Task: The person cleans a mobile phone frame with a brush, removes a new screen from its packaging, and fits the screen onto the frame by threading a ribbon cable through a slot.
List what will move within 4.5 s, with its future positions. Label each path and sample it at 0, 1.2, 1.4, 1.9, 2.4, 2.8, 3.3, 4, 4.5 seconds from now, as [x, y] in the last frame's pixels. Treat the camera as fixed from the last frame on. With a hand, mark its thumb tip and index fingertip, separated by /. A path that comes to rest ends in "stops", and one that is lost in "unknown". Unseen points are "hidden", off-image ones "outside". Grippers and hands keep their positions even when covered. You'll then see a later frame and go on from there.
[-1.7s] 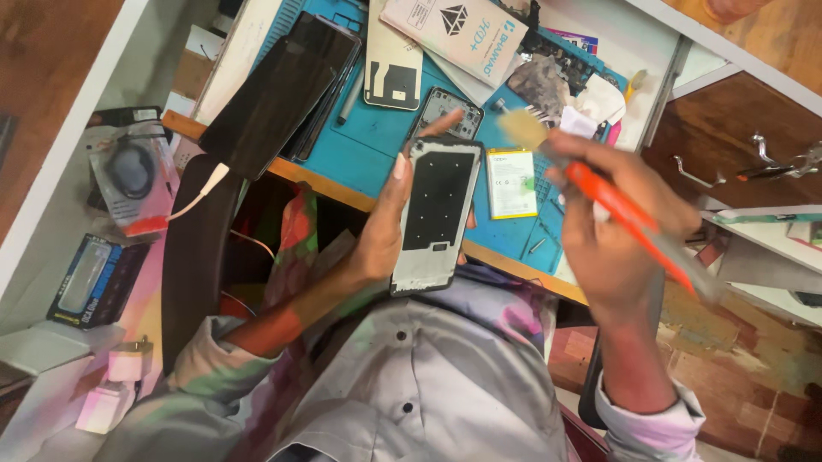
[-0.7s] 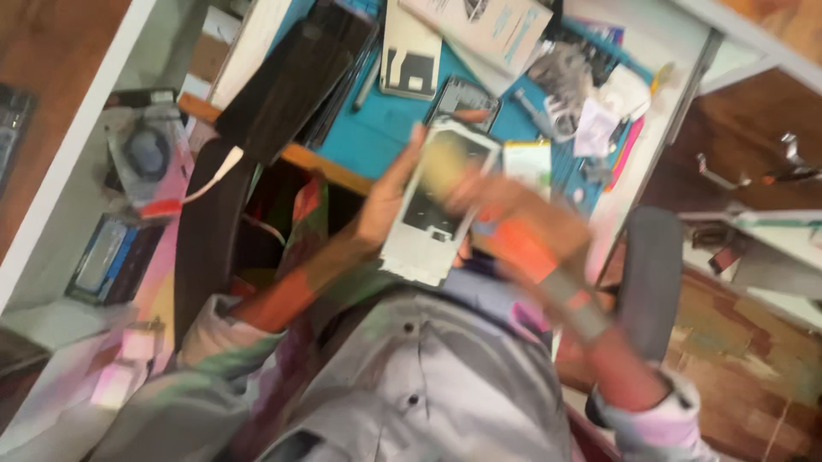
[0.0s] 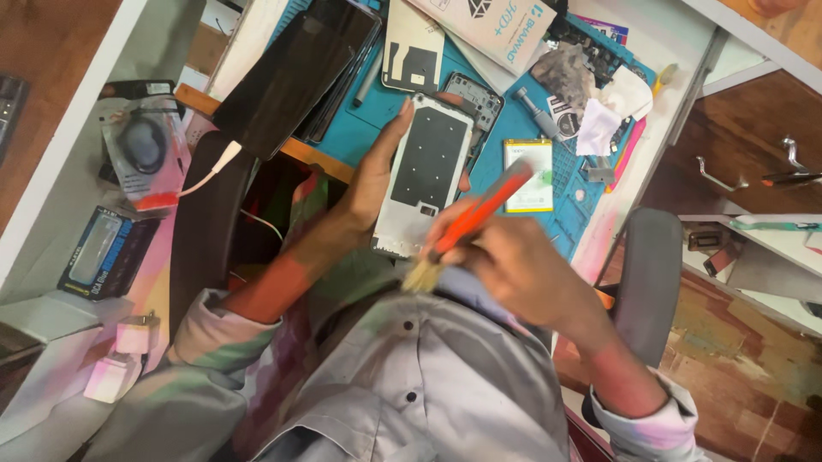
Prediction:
phone frame with black pad: [424, 176] [424, 176] [434, 185] [441, 189] [451, 200] [461, 222] [459, 217] [458, 218] [462, 224]
orange-handled brush: [469, 225] [511, 221] [500, 258] [469, 301] [477, 286] [566, 258] [609, 251] [535, 267] [544, 272]
left hand: [401, 99]/[459, 103] [383, 105]/[440, 95] [397, 113]/[454, 105] [421, 121]/[464, 104] [435, 137]/[478, 127] [436, 157]/[494, 150] [422, 152]/[492, 153] [432, 166]/[494, 143] [433, 168]/[494, 143]
right hand: [453, 248]/[447, 240] [475, 228]/[473, 202] [461, 246]/[461, 225] [452, 288]/[458, 278] [467, 255]/[465, 243] [522, 186]/[542, 188] [550, 171]/[575, 166] [521, 222]/[510, 183] [512, 208]/[509, 176]

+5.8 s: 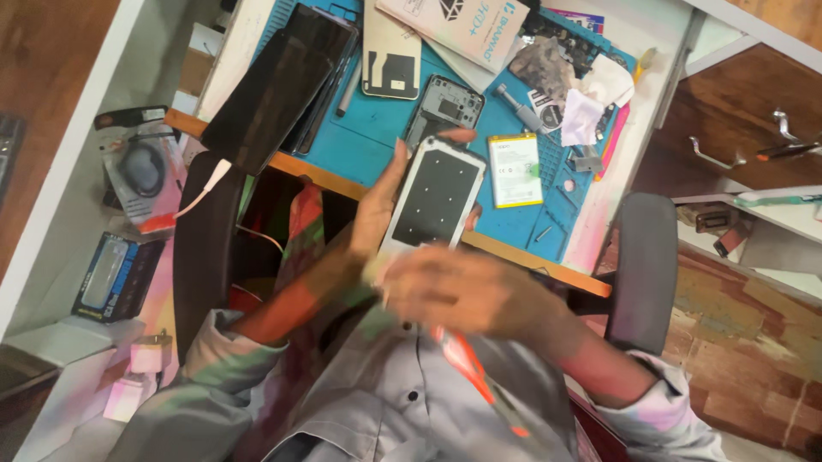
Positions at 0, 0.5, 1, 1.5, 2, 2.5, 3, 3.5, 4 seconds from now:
phone frame with black pad: [430, 209] [413, 189] [423, 194] [430, 225] [430, 223] [433, 229] [389, 187] [419, 210] [484, 248]
orange-handled brush: [452, 346] [448, 341] [473, 315] [515, 248] [532, 248] [505, 263] [599, 148] [605, 216] [712, 241]
left hand: [395, 139]/[470, 140] [382, 123]/[445, 120] [379, 131]/[439, 120] [407, 148]/[464, 150] [391, 147]/[464, 147] [397, 151]/[457, 152] [310, 129]/[379, 95] [316, 155]/[388, 82] [446, 383]/[385, 94]
right hand: [427, 300]/[397, 282] [423, 298]/[390, 279] [416, 292]/[396, 266] [487, 209]/[473, 172] [481, 198]/[471, 178] [455, 236]/[446, 190] [500, 207]/[503, 199] [522, 313]/[526, 292] [689, 324]/[637, 313]

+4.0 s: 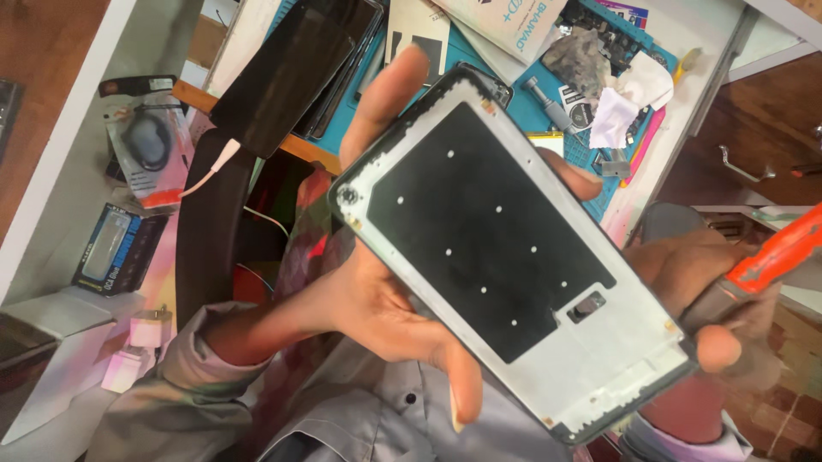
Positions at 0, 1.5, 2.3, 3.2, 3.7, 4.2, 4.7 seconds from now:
phone frame with black pad: [514, 254] [495, 252] [503, 216] [528, 196] [548, 202] [564, 209] [585, 218]
orange-handled brush: [764, 267] outside [814, 243] [804, 253] [795, 228] [791, 239] hidden
left hand: [468, 404]/[425, 75] [507, 394]/[390, 56] [526, 340]/[312, 27] [522, 306]/[365, 23] [539, 307]/[374, 47] [540, 297]/[384, 56] [539, 279]/[397, 55]
right hand: [729, 355]/[666, 334] [695, 336]/[668, 261] [690, 294]/[677, 241] [691, 289]/[689, 244] [722, 254]/[699, 242] [740, 263]/[713, 236] [768, 281]/[725, 229]

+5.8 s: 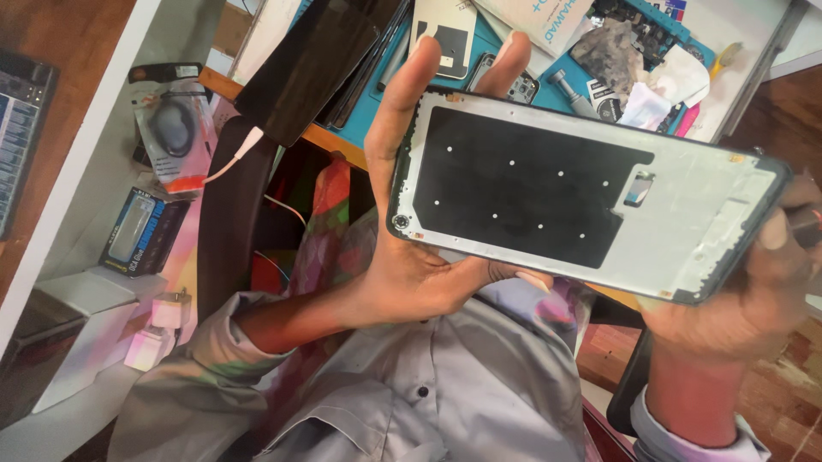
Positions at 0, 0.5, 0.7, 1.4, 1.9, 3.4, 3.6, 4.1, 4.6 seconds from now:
phone frame with black pad: [584, 195] [578, 194] [581, 193] [590, 192] [587, 193] [469, 194] [492, 247] [440, 156] [413, 132]
orange-handled brush: [807, 225] [796, 208] [797, 212] hidden hidden [528, 346] [608, 234] [722, 135] [706, 97]
left hand: [559, 271]/[411, 49] [551, 254]/[387, 57] [545, 247]/[389, 58] [549, 284]/[415, 60] [545, 281]/[408, 57] [435, 131]/[495, 105] [483, 160]/[547, 180] [404, 87]/[465, 85] [363, 71]/[418, 57]
right hand: [771, 236]/[733, 193] [763, 224]/[721, 180] [767, 223]/[723, 180] [777, 221]/[727, 177] [778, 217]/[729, 171] [461, 331]/[451, 307] [543, 191]/[534, 177] [682, 171]/[705, 167] [658, 120]/[702, 124]

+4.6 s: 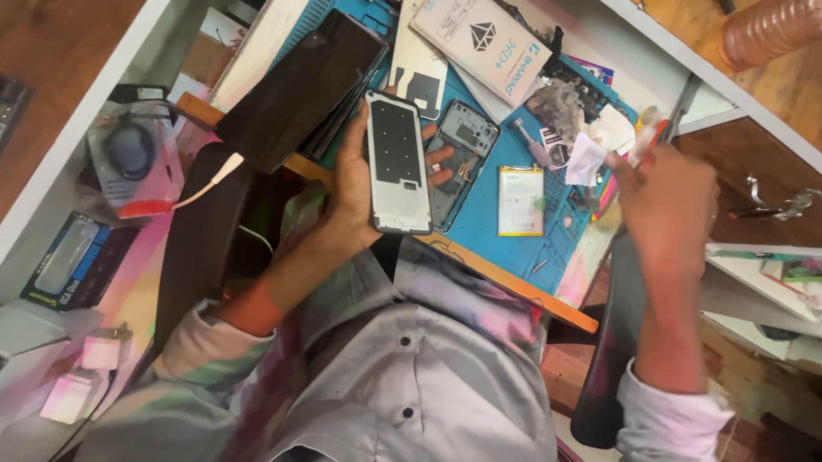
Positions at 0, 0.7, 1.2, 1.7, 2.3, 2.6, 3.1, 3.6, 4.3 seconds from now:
phone frame with black pad: [398, 163] [413, 178] [382, 150] [450, 141] [488, 203] [504, 237] [520, 280] [525, 225] [612, 113]
orange-handled brush: [646, 148] [647, 170] stops
white screen packet with diamond logo: [482, 42] [485, 41] [518, 31] [467, 210] [475, 269] [485, 296] [491, 335] [509, 294] [551, 184]
left hand: [356, 106]/[404, 96] [427, 143]/[397, 75] [411, 125]/[406, 100] [479, 278]/[484, 159] [480, 323]/[506, 231] [480, 363]/[513, 276] [473, 391]/[515, 307] [524, 363]/[546, 268] [565, 302]/[584, 167]
right hand: [607, 163]/[641, 168] [479, 84]/[519, 14] [565, 21]/[561, 1] [508, 191]/[498, 182] [468, 107]/[468, 96] [437, 98]/[436, 90] [443, 171]/[436, 161] [566, 178]/[542, 173] [591, 286]/[578, 246]

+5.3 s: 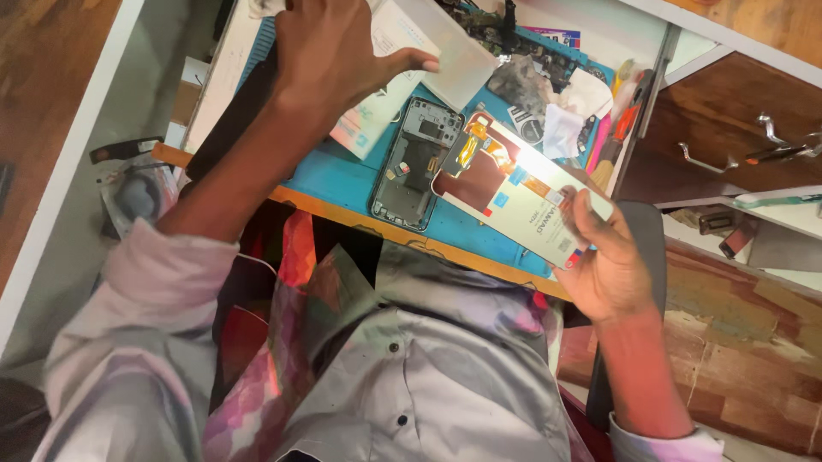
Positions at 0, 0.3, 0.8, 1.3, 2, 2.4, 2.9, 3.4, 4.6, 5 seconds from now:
phone frame with black pad: [385, 191] [380, 209] [402, 216] [419, 254] [416, 237] [415, 221] [423, 216] [424, 220] [401, 222] [395, 214]
white screen packet with diamond logo: [383, 83] [361, 91] stops
new phone screen with ribbon cable: [520, 190] [516, 205] [463, 158] [451, 147] [454, 161] [463, 179] [460, 200] [465, 210] [439, 175] [452, 169]
small blue tape piece: [516, 176] [502, 191] [445, 180] [432, 186] [439, 196] [447, 206] [456, 205] hidden [719, 88] hidden
left hand: [437, 71]/[347, 23] [440, 140]/[399, 176] [430, 197]/[438, 224] [432, 214]/[441, 200] [435, 222]/[444, 211] [439, 229]/[440, 238] [445, 236]/[445, 241] [447, 238]/[440, 254] [421, 206]/[429, 217] [414, 219]/[431, 226]
right hand: [594, 205]/[557, 176] [589, 180]/[551, 164] [510, 151]/[544, 128] [447, 209]/[463, 193] [446, 208]/[454, 195] [473, 201]/[461, 194] [458, 186]/[471, 181] [548, 138]/[561, 138] [750, 90]/[757, 94] [548, 162]/[533, 157]

